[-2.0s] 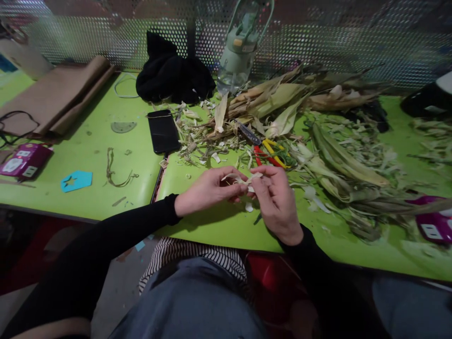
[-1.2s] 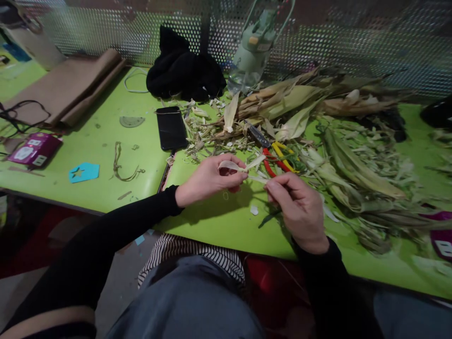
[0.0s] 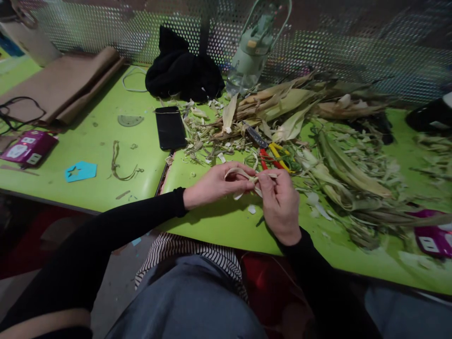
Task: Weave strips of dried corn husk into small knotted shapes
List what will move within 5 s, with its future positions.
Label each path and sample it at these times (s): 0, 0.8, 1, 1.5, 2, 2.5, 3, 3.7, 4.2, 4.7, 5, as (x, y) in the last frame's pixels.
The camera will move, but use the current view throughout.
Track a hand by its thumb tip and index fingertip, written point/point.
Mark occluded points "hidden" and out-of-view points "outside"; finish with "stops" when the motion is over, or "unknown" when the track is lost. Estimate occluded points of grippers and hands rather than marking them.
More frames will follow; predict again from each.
small knotted piece of pale corn husk strips: (253, 180) (253, 178) (252, 179) (257, 181) (253, 181) (255, 181) (253, 182) (252, 182) (240, 168) (248, 168) (246, 174)
left hand: (259, 184)/(254, 177) (254, 179)/(251, 182) (250, 177)/(247, 181) (249, 173)/(243, 177) (253, 174)/(244, 177) (260, 188)/(252, 188) (261, 190)/(257, 181) (255, 187)/(252, 182) (243, 169)/(240, 168) (250, 172)/(249, 168) (247, 174)/(248, 174)
right hand: (260, 174)/(258, 177) (251, 177)/(255, 180) (250, 179)/(254, 180) (259, 178)/(257, 182) (252, 182)/(250, 183) (256, 181)/(252, 184) (259, 181)/(256, 177) (257, 182)/(253, 176) (261, 176)/(268, 170) (235, 186)/(232, 193) (231, 194)/(233, 207)

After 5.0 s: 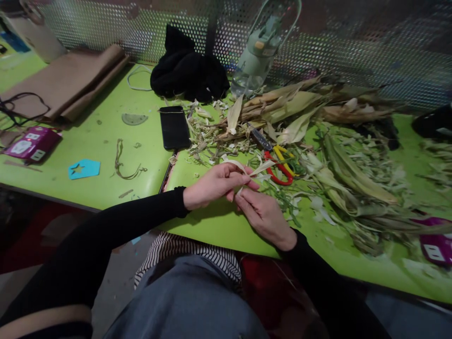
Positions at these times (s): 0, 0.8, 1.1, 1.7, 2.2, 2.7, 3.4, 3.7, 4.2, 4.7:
small knotted piece of pale corn husk strips: (250, 176) (261, 181) (251, 167) (243, 168) (246, 171) (255, 181) (250, 174) (251, 184) (252, 180) (248, 188)
left hand: (252, 176)/(253, 176) (257, 195)/(269, 174) (257, 169)/(258, 166) (245, 171)/(250, 167) (249, 176)/(247, 170) (260, 189)/(259, 181) (256, 177)/(249, 172) (252, 192)/(247, 191) (259, 182)/(247, 185) (252, 192)/(244, 190)
right hand: (234, 196)/(236, 209) (268, 175)/(261, 188) (248, 185)/(247, 174) (247, 189)/(244, 188) (241, 194)/(241, 194) (262, 184)/(264, 181) (251, 188)/(251, 186) (251, 187)/(251, 184) (254, 183)/(256, 183) (248, 189)/(250, 189)

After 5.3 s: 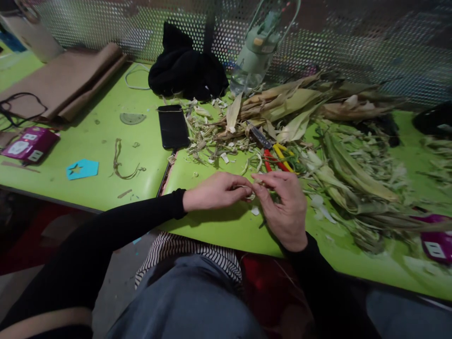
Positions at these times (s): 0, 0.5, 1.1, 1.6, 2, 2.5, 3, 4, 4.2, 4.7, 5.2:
left hand: (251, 188)/(251, 196) (249, 180)/(249, 190) (245, 186)/(252, 193) (251, 194)/(252, 193) (254, 196)/(252, 195) (251, 195)/(252, 197) (250, 191)/(253, 189) (252, 183)/(258, 183) (253, 187)/(259, 184) (251, 197)/(258, 182) (249, 197)/(258, 187)
right hand: (254, 184)/(251, 174) (250, 186)/(251, 184) (251, 185)/(251, 182) (251, 187)/(249, 183) (253, 191)/(247, 189) (253, 193)/(247, 192) (254, 188)/(254, 185) (259, 183)/(261, 171) (250, 186)/(245, 178) (249, 188)/(249, 189) (266, 180)/(265, 182)

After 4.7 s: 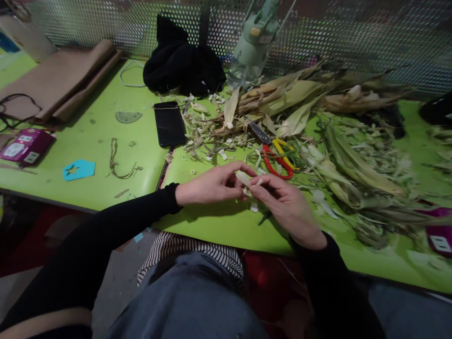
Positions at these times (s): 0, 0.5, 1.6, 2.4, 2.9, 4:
small knotted piece of pale corn husk strips: (246, 183) (257, 188) (248, 182) (255, 171) (255, 172) (250, 182)
left hand: (249, 194)/(257, 179) (248, 193)/(256, 184) (255, 199)/(256, 198) (257, 170)/(256, 167) (259, 177)/(260, 166) (257, 191)/(249, 185)
right hand: (248, 184)/(248, 186) (265, 176)/(264, 178) (247, 181)/(247, 178) (242, 181)/(240, 191) (243, 189)/(242, 201) (259, 182)/(266, 198)

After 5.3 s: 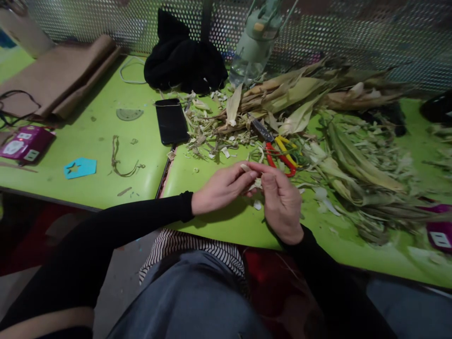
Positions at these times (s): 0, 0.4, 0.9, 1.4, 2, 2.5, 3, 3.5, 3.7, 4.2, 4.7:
small knotted piece of pale corn husk strips: (254, 182) (256, 179) (259, 181) (261, 198) (252, 176) (254, 153) (262, 140) (263, 142) (264, 148) (267, 153) (265, 157)
left hand: (261, 171)/(256, 181) (259, 166)/(256, 172) (275, 193)/(261, 180) (264, 207)/(260, 202) (250, 178)/(245, 179) (251, 154)/(251, 155) (265, 138)/(256, 141) (261, 142)/(253, 145) (267, 159)/(265, 145) (270, 159)/(266, 155) (268, 163)/(261, 155)
right hand: (262, 173)/(247, 163) (269, 171)/(256, 160) (269, 169)/(264, 176) (265, 172)/(264, 183) (254, 177)/(252, 177) (258, 154)/(257, 156) (267, 137)/(264, 138) (264, 138)/(264, 143) (270, 138)/(268, 142) (272, 144)/(265, 144) (269, 146)/(264, 146)

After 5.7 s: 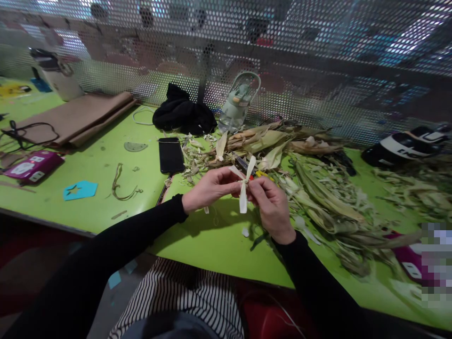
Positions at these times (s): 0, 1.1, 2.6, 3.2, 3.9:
right hand: (250, 181)/(248, 193) (241, 194)/(249, 211) (253, 177)/(250, 183) (245, 179)/(243, 177) (245, 181)/(246, 181)

